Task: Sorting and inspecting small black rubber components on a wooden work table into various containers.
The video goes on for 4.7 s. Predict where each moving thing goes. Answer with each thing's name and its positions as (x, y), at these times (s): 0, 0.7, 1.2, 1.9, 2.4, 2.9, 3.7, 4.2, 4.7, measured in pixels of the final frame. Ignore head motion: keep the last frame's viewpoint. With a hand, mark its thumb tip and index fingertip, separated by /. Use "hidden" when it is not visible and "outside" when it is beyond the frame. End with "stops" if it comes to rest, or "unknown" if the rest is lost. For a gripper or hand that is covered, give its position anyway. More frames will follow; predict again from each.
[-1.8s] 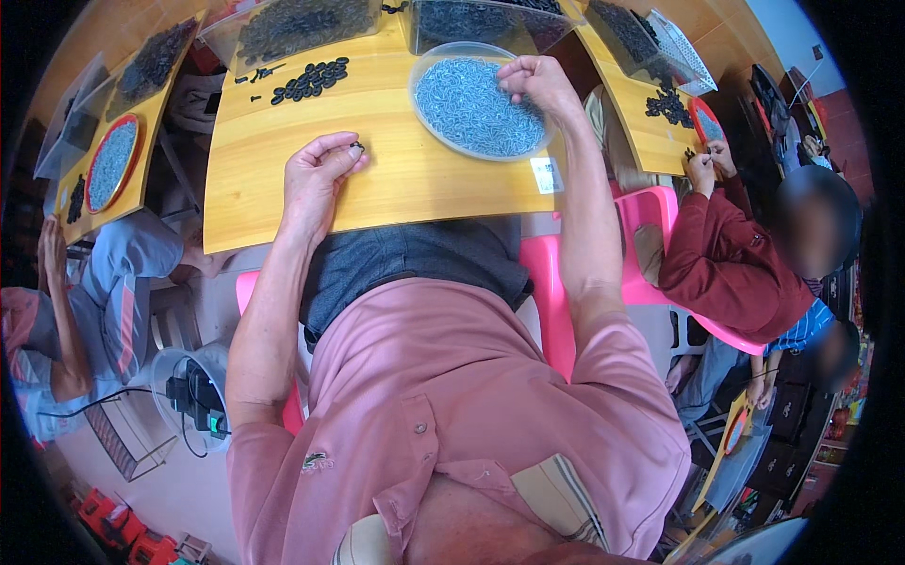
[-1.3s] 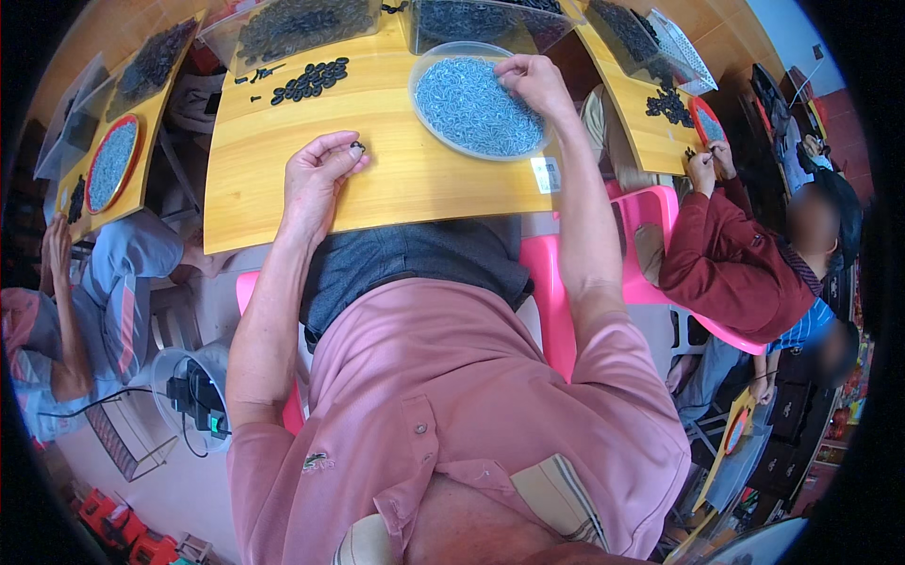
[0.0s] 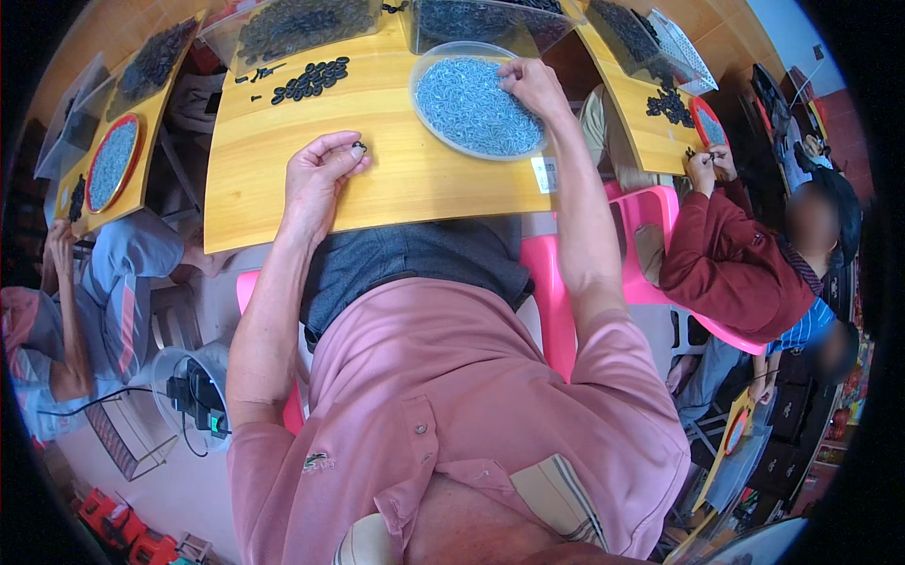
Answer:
tiny metal spring: hidden hidden hidden hidden hidden hidden (468, 79) (379, 141) (376, 140)
right hand: (503, 78)/(504, 75) (498, 76)/(498, 70) (501, 76)/(502, 73) (502, 63)/(503, 71) (505, 95)/(505, 90) (503, 86)/(502, 85) (470, 85)/(465, 73) (382, 136)/(380, 129) (381, 137)/(380, 132)

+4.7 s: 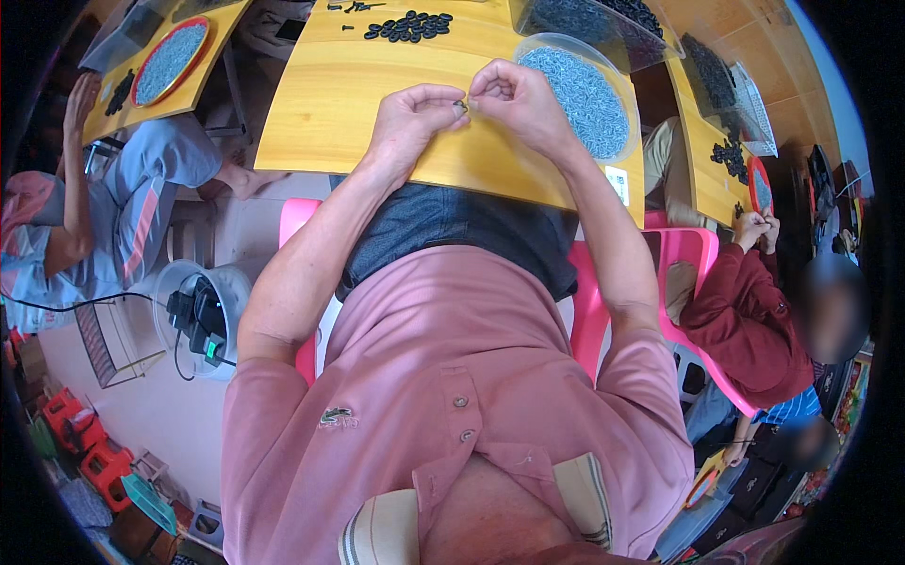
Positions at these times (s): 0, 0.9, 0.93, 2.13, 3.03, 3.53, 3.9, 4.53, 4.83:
small black plastic base piece: (461, 105) (452, 93) (446, 90) (422, 79) (443, 90) (435, 85) (439, 87) (447, 88) (446, 89)
black oval cap: hidden hidden hidden (438, 40) (462, 73) (454, 90) (464, 80) (458, 82) (452, 87)
left hand: (459, 109)/(459, 98) (446, 99)/(446, 89) (442, 95)/(441, 85) (421, 81)/(419, 70) (437, 93)/(439, 82) (428, 88)/(430, 76) (434, 90)/(435, 77) (441, 92)/(442, 81) (441, 92)/(442, 82)
right hand: (474, 100)/(474, 95) (469, 79)/(468, 73) (470, 69)/(468, 64) (444, 65)/(440, 62) (468, 75)/(456, 66) (461, 90)/(457, 82) (475, 80)/(468, 77) (472, 83)/(465, 78) (465, 89)/(458, 83)

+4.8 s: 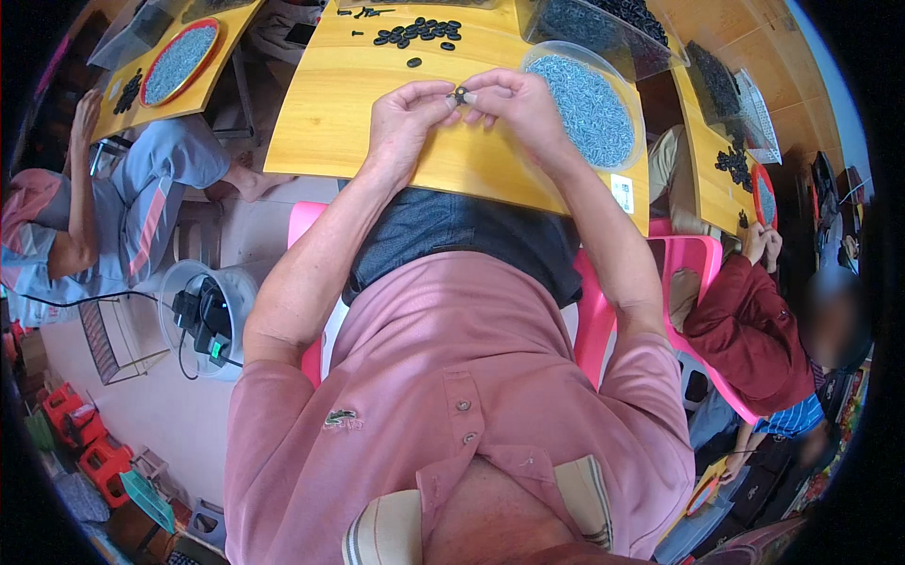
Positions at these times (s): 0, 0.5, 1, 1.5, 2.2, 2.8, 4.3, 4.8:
small black plastic base piece: (455, 96) (458, 100) (461, 103) (467, 111) (458, 119) (475, 103) hidden hidden
black oval cap: (461, 95) (462, 99) (464, 102) (469, 109) (458, 119) (475, 103) hidden hidden
left hand: (450, 100)/(451, 89) (452, 101)/(451, 92) (454, 106)/(451, 95) (471, 125)/(471, 99) (466, 132)/(454, 116) (468, 121)/(461, 91) (442, 138)/(440, 129) (436, 135)/(435, 130)
right hand: (474, 97)/(466, 91) (471, 100)/(467, 99) (474, 103)/(469, 107) (477, 106)/(482, 116) (466, 118)/(473, 125) (484, 97)/(488, 103) (584, 16)/outside (561, 32)/(544, 3)

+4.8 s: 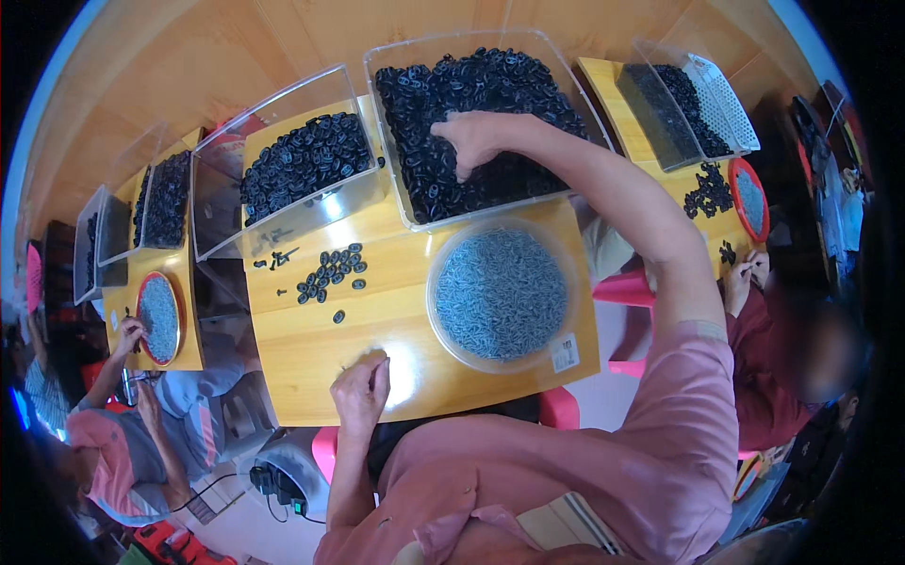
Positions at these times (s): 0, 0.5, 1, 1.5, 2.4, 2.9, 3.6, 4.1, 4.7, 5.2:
handful of black plastic parts: hidden (455, 120) (452, 124) (449, 128) (401, 227) (367, 329) stops
left hand: (384, 363)/(381, 362) (388, 361)/(384, 360) (389, 363)/(385, 363) (391, 360)/(387, 359) (411, 351)/(356, 309) (401, 357)/(340, 319) (396, 357)/(337, 320) (383, 376)/(346, 336) (400, 366)/(368, 320) (333, 348)/(330, 340)
right hand: (465, 175)/(438, 132) (463, 143)/(451, 115) (459, 188)/(432, 144) (452, 151)/(446, 134) (387, 266)/(384, 239) (359, 326)/(355, 318) (361, 340)/(353, 314) (419, 355)/(417, 330) (423, 405)/(410, 397) (407, 382)/(403, 377)

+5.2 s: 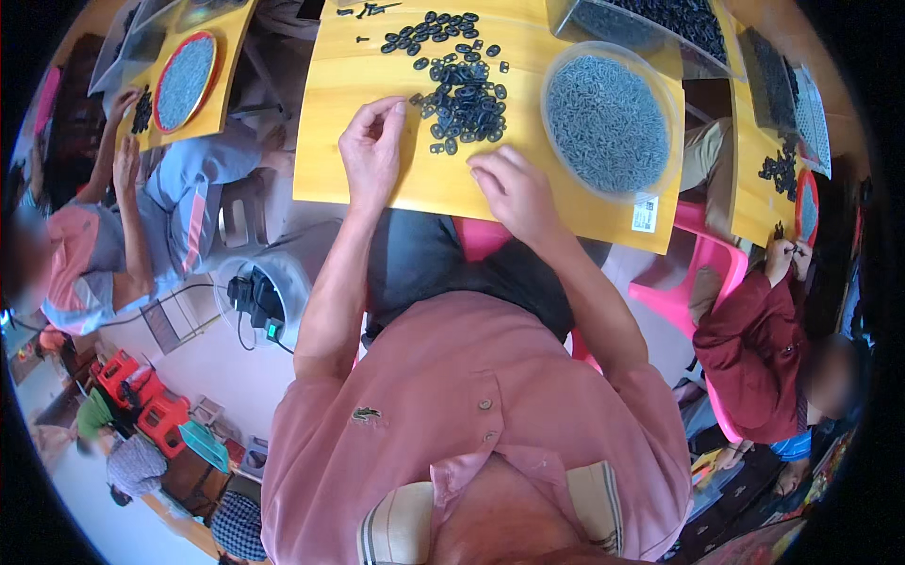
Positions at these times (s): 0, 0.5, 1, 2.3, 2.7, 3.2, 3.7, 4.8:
small black plastic base piece: hidden hidden (444, 146) (490, 181) stops
left hand: (404, 112)/(402, 104) (432, 156)/(425, 138) (435, 153)/(430, 145) (481, 187)/(485, 177) stops
right hand: (478, 175)/(477, 166) (462, 164)/(459, 152) (469, 152)/(467, 145) (496, 184)/(491, 182) (497, 186)/(493, 184) (587, 168)/(587, 161) (598, 149)/(599, 145) (602, 155)/(602, 150)

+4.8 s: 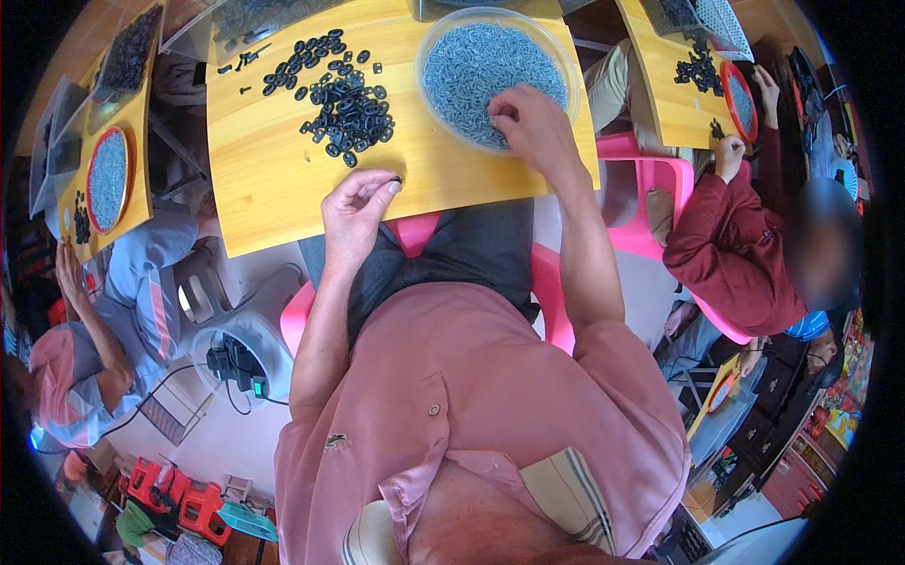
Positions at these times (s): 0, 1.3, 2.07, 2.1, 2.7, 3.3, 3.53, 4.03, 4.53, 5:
small black plastic base piece: (396, 179) (396, 180) (392, 171) (392, 171) (394, 172) (397, 173) (401, 176) (372, 170) (336, 175) (338, 173)
tiny metal spring: hidden (505, 110) (402, 174) (402, 174) (408, 169) (402, 172) (406, 174) hidden hidden hidden
left hand: (393, 186)/(390, 175) (391, 186)/(390, 176) (387, 177)/(384, 166) (387, 177)/(384, 166) (390, 178)/(387, 167) (394, 180)/(391, 170) (400, 181)/(398, 173) (370, 175)/(367, 162) (333, 182)/(331, 170) (336, 178)/(335, 168)
right hand: (501, 116)/(499, 111) (509, 109)/(512, 103) (409, 173)/(404, 165) (408, 175)/(404, 165) (413, 169)/(409, 162) (408, 172)/(409, 167) (413, 172)/(414, 171) (411, 158)/(410, 154) (366, 161)/(357, 156) (365, 164)/(361, 152)

